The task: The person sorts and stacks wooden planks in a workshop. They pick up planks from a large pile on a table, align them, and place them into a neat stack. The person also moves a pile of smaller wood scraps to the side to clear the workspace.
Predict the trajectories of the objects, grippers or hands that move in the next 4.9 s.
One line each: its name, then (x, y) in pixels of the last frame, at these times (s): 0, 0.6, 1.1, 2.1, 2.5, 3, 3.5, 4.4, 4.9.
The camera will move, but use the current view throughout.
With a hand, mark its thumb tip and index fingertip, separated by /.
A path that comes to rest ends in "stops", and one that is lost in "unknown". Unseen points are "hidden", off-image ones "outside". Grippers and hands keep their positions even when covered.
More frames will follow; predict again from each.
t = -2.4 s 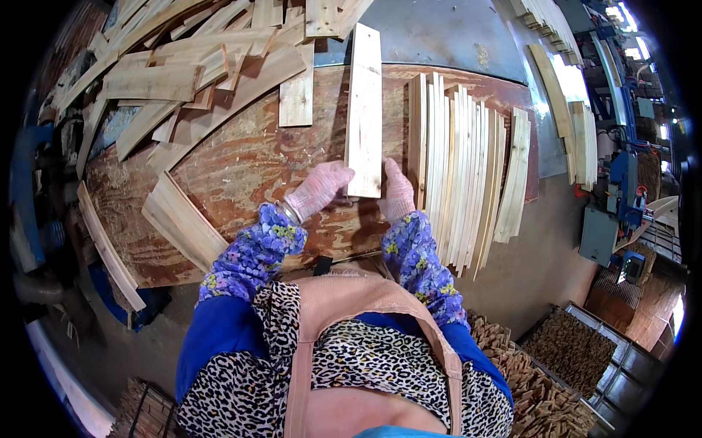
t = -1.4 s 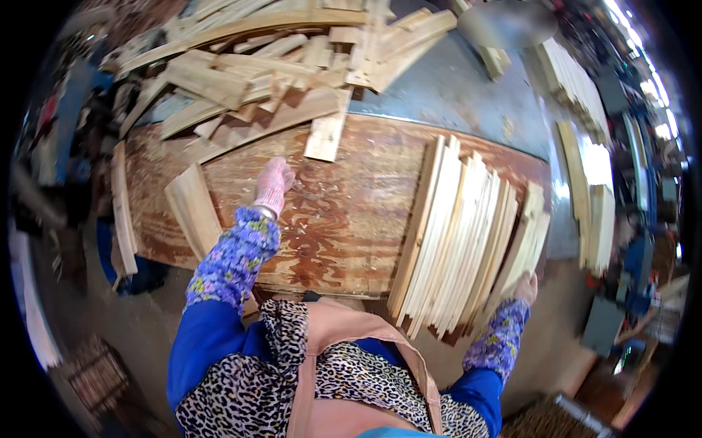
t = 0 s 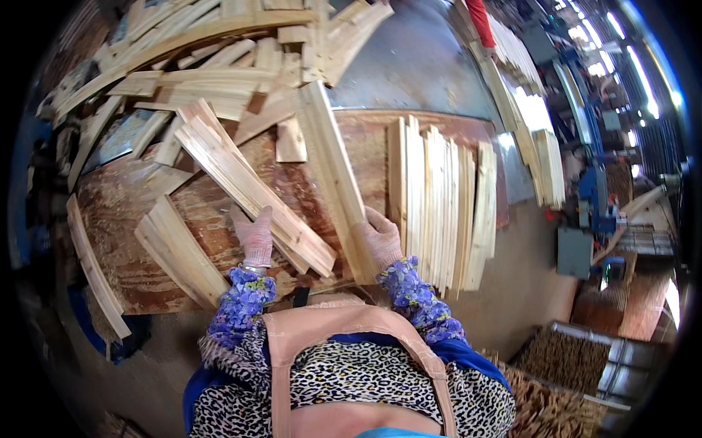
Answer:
pale wooden plank: (332, 181) (389, 184) (390, 193) (399, 187) (487, 206) (490, 194) (480, 205) stops
bunch of wooden planks: (252, 188) (372, 181) (357, 197) (343, 193) (388, 204) (391, 203) hidden hidden hidden
long tan wooden plank: (250, 128) (250, 128) (250, 128) (250, 128) (250, 128) (233, 135) (272, 172) (383, 166) hidden
wide streaked wooden plank: hidden (205, 95) (205, 95) (205, 95) (205, 95) (205, 95) (205, 95) (301, 140) (378, 182)
left hand: (271, 209)/(246, 193) (387, 228)/(370, 194) (349, 225)/(353, 212) (339, 226)/(331, 213) (388, 241)/(378, 224) (263, 130)/(265, 141) (266, 173)/(264, 163) (317, 216)/(317, 210) (254, 82)/(259, 85)
right hand: (359, 220)/(359, 207) (383, 241)/(402, 222) (385, 243)/(400, 221) (385, 236)/(401, 215) (485, 236)/(491, 222) (481, 227)/(486, 220) (357, 188)/(360, 160) (321, 178)/(329, 171) (381, 230)/(400, 217)

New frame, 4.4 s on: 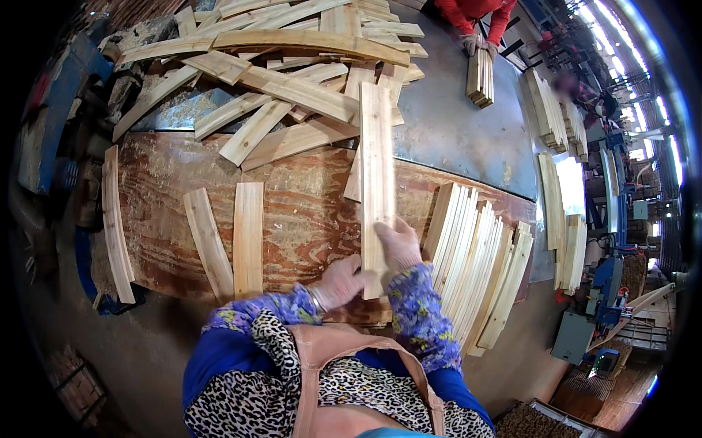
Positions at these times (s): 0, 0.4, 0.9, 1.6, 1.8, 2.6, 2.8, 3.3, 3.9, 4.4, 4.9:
wide streaked wooden plank: (377, 188) (428, 241) (433, 232) hidden hidden hidden hidden hidden hidden hidden hidden
light wooden plank: (298, 93) (302, 95) (402, 222) (423, 244) (423, 244) hidden hidden hidden hidden hidden hidden
yellowish wooden plank: (259, 128) (259, 128) (259, 128) (317, 204) (335, 206) (425, 226) (425, 226) hidden hidden hidden hidden
pinkish wooden plank: (305, 138) (305, 138) (305, 138) (305, 138) (305, 138) (383, 192) (404, 217) (423, 241) (513, 290) (519, 275) (510, 284)
knotty pale wooden plank: (376, 148) (376, 148) (376, 148) (376, 148) (376, 148) (376, 148) (376, 148) (396, 140) (407, 203) (407, 262) (414, 244)
left hand: (370, 261)/(368, 253) (337, 109)/(340, 114) (322, 176)/(313, 158) (320, 273)/(327, 263) (318, 247)/(315, 222) (343, 214)/(352, 222) (355, 198)/(349, 194) (384, 195)/(368, 161) (376, 251)/(371, 215) (390, 322)/(385, 293) (334, 140)/(317, 113)
right hand: (383, 226)/(388, 219) (415, 283)/(436, 275) (401, 239)/(409, 230) (326, 221)/(329, 213) (342, 241)/(352, 229) (365, 206)/(357, 205) (380, 246)/(384, 241) (393, 291)/(406, 285) (496, 318)/(502, 315) (507, 301)/(518, 296) (403, 282)/(409, 265)

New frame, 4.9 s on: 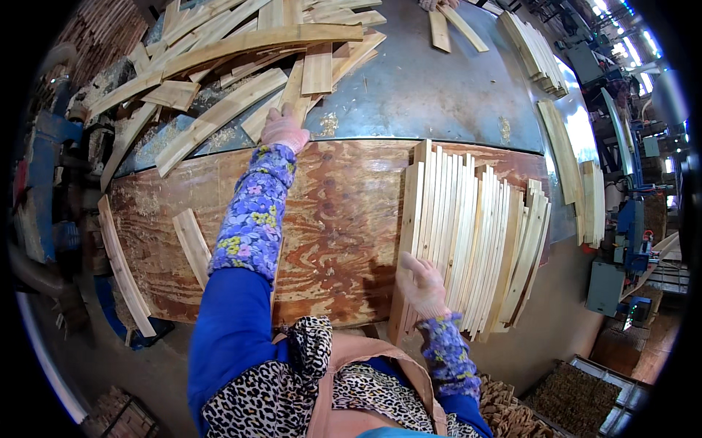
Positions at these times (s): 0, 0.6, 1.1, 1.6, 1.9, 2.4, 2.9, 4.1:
wide tan wooden plank: (295, 96) (322, 175) (387, 224) (449, 219) (471, 255) (495, 249) (529, 266) (527, 267)
tan wooden plank: (342, 68) (342, 68) (346, 72) (401, 227) (396, 245) (396, 245) hidden hidden
long pale wooden plank: (267, 114) (267, 114) (267, 114) (267, 114) (267, 114) (333, 98) (372, 233) (390, 252)
left hand: (306, 134)/(283, 110) (316, 235)/(315, 217) (314, 126)/(308, 93) (382, 330)/(387, 293) (333, 160)/(333, 142) (276, 135)/(266, 106) (335, 283)/(330, 264) (366, 293)/(355, 274)
right hand: (401, 274)/(407, 254) (338, 211)/(342, 202) (381, 285)/(387, 270) (435, 278)/(449, 265) (468, 301)/(471, 292) (490, 298)/(493, 296) (530, 297)/(533, 295) (496, 280)/(503, 272)

